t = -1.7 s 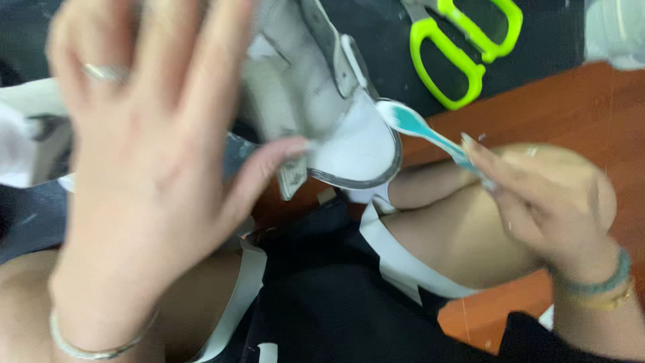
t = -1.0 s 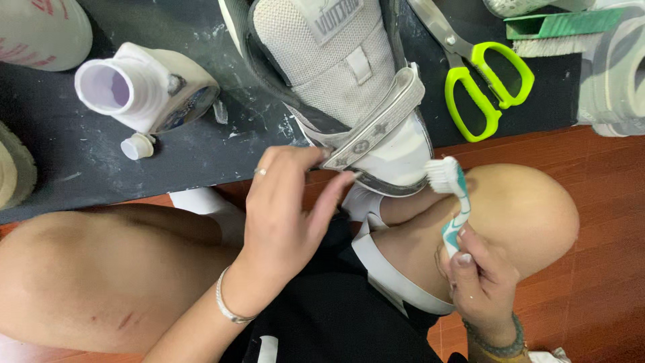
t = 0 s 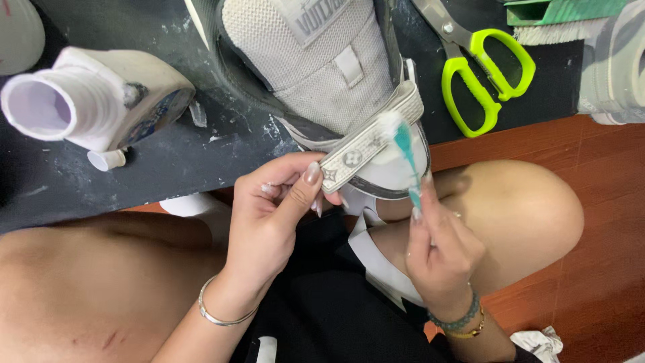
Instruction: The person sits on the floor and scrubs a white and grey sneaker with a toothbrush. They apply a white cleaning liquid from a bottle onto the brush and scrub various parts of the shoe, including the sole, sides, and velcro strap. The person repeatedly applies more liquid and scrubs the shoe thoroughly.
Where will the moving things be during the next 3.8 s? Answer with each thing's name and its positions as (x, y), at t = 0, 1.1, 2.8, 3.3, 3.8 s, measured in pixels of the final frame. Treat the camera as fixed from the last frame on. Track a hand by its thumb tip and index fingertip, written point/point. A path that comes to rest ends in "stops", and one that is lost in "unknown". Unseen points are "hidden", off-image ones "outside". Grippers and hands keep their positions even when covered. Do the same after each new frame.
white and grey sneaker: (331, 81) (335, 68) hidden hidden hidden
white and teal toothbrush: (411, 166) (443, 200) (494, 226) (487, 225) (446, 227)
left hand: (317, 173)/(335, 163) (318, 200)/(348, 165) unknown
right hand: (424, 213)/(428, 179) (433, 237)/(440, 211) (461, 261)/(484, 230) (458, 260)/(475, 219) (421, 264)/(432, 218)

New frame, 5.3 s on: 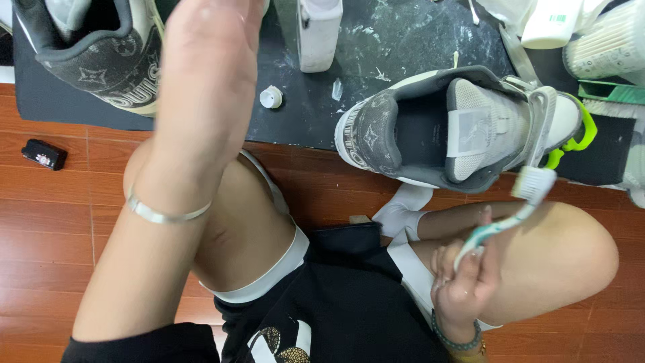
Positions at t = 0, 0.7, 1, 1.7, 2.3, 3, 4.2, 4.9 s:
white and grey sneaker: (459, 129) (459, 129) (459, 129) (459, 129) (459, 129) (463, 117) (410, 97) (408, 101)
white and teal toothbrush: (502, 225) (421, 181) (422, 195) outside outside (630, 203) (424, 167) (446, 153)
left hand: outside (327, 92)/(458, 101) (353, 101)/(471, 112) (402, 158)/(499, 160) (426, 212)/(461, 215) (394, 165)/(388, 159) (369, 141)/(361, 128) (368, 144)/(361, 124)
right hand: (473, 252)/(475, 221) (426, 215)/(425, 217) (423, 235)/(412, 246) (471, 161)/(510, 173) (537, 179)/(546, 201) (505, 223)/(529, 223) (428, 198)/(431, 200) (447, 190)/(448, 193)

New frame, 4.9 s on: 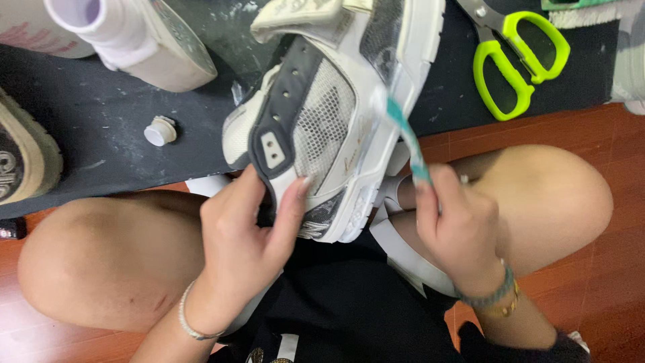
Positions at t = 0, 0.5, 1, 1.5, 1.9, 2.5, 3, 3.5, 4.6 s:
white and grey sneaker: (333, 116) (337, 123) (334, 123) (333, 131) (338, 132) (350, 137) (338, 138) (338, 138) (380, 137)
white and teal toothbrush: (409, 141) (417, 130) (390, 170) (409, 140) (431, 103) (416, 117) (389, 192) (417, 182) (467, 165)
left hand: (302, 179)/(287, 158) (302, 174)/(276, 194) (300, 163)/(278, 187) (299, 165)/(277, 190) (299, 170)/(278, 191) (312, 182)/(293, 163) (307, 176)/(291, 166) (307, 174)/(291, 166) (328, 254)/(330, 225)
right hand: (420, 185)/(422, 187) (428, 171)/(433, 173) (419, 192)/(430, 195) (435, 172)/(440, 176) (457, 155)/(476, 165) (444, 182)/(468, 193) (419, 214)/(435, 225) (441, 202)/(459, 212) (469, 205)/(472, 215)

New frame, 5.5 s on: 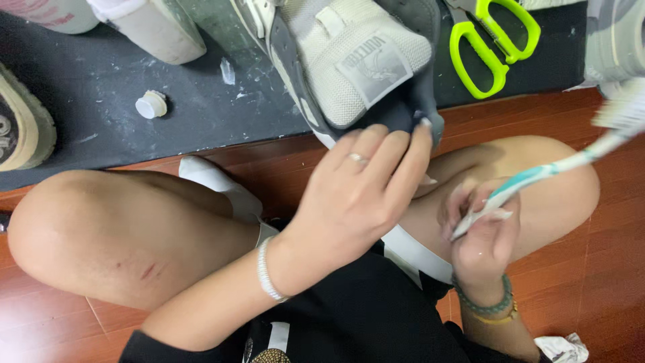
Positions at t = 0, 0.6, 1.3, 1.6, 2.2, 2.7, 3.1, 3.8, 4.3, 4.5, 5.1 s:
white and grey sneaker: (353, 66) (341, 50) (378, 21) (373, 22) stops
white and teal toothbrush: (549, 169) (521, 156) (639, 30) (591, 76) (519, 172) (367, 182) (366, 162) (376, 143) (369, 155) (357, 157) (284, 128)
small white cleaner bottle: (156, 28) (156, 28) outside outside (211, 96) (198, 98) (101, 8) (113, 17) stops
small white bottle cap: (151, 105) (151, 105) (151, 105) (151, 105) (151, 105) (151, 105) (151, 105) (151, 105) (156, 107) (176, 114) (206, 116)
left hand: (416, 174)/(415, 129) (199, 113)/(75, 38) (212, 31)/outside (170, 8)/outside (221, 109)/(199, 32) (205, 118)/(181, 47) (161, 27)/outside (181, 120)/(39, 45) (184, 110)/(82, 76) (197, 120)/(101, 78) (231, 125)/(157, 71)
right hand: (501, 207)/(479, 204) (387, 178)/(453, 146) (486, 94)/(572, 40) (464, 111)/(538, 72) (447, 181)/(447, 174) (411, 198)/(406, 179) (388, 191)/(386, 176) (386, 176)/(377, 161) (379, 189)/(366, 178) (370, 189)/(356, 175) (316, 149)/(320, 141)

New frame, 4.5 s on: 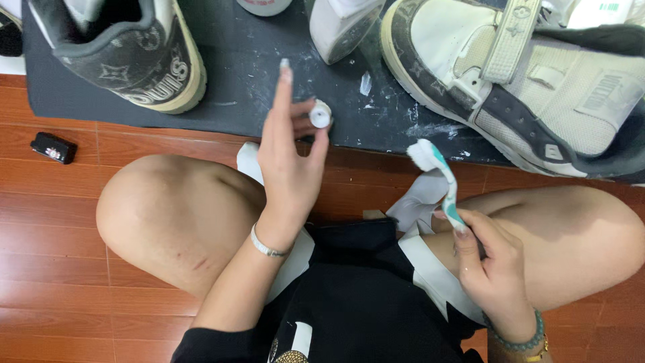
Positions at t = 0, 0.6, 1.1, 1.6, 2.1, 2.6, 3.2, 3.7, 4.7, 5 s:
white and grey sneaker: (519, 86) (519, 86) (519, 86) (519, 86) (519, 86) (519, 86) (519, 86) (519, 86) (485, 75) (485, 68)
white and teal toothbrush: (450, 192) (393, 149) (395, 149) (412, 167) (405, 191) (412, 212) (458, 238) (497, 260) (516, 265) (523, 268)
small white bottle cap: (321, 115) (344, 124) (350, 120) (352, 120) (354, 120) (305, 98) (315, 110) stops
left hand: (322, 122)/(282, 71) (345, 133)/(323, 77) (350, 131)/(333, 84) (343, 135)/(352, 95) (339, 133)/(344, 110) (299, 113)/(268, 71) (419, 133)/(439, 97) (515, 133)/(579, 104) (531, 126)/(565, 107) (552, 124)/(543, 120)
right hand: (456, 223)/(443, 207) (420, 175)/(423, 169) (421, 183)/(430, 187) (441, 175)/(417, 199) (433, 212)/(418, 227) (443, 227)/(430, 255) (485, 262)/(460, 284) (511, 285)/(486, 304) (520, 291)/(508, 312) (521, 299)/(508, 319)

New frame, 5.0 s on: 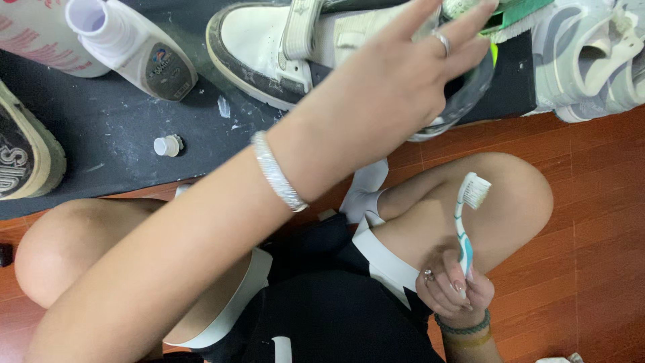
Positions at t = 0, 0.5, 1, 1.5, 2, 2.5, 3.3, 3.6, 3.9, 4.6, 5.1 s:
white and grey sneaker: (338, 55) (442, 131) (337, 147) (330, 146) (341, 143) (344, 146) (339, 152) (345, 150) stops
white and teal toothbrush: (463, 232) (555, 252) (381, 175) (370, 160) (379, 171) (392, 177) (388, 171) (407, 161) (407, 133) (420, 131) (414, 131)
left hand: (411, 89)/(405, 87) (433, 133)/(376, 101) (322, 120)/(307, 128) (306, 109)/(293, 125) (311, 97)/(295, 122) (319, 102)/(307, 116) (319, 96)/(301, 122) (324, 107)/(307, 122) (321, 94)/(306, 116) (322, 90)/(300, 110) (321, 103)/(303, 123)
right hand: (470, 263)/(462, 287) (521, 288)/(492, 285) (396, 222)/(395, 182) (394, 206)/(386, 167) (426, 208)/(403, 175) (435, 212)/(413, 180) (429, 206)/(411, 173) (444, 193)/(431, 160) (431, 176)/(424, 139) (441, 175)/(433, 139) (438, 180)/(429, 144)

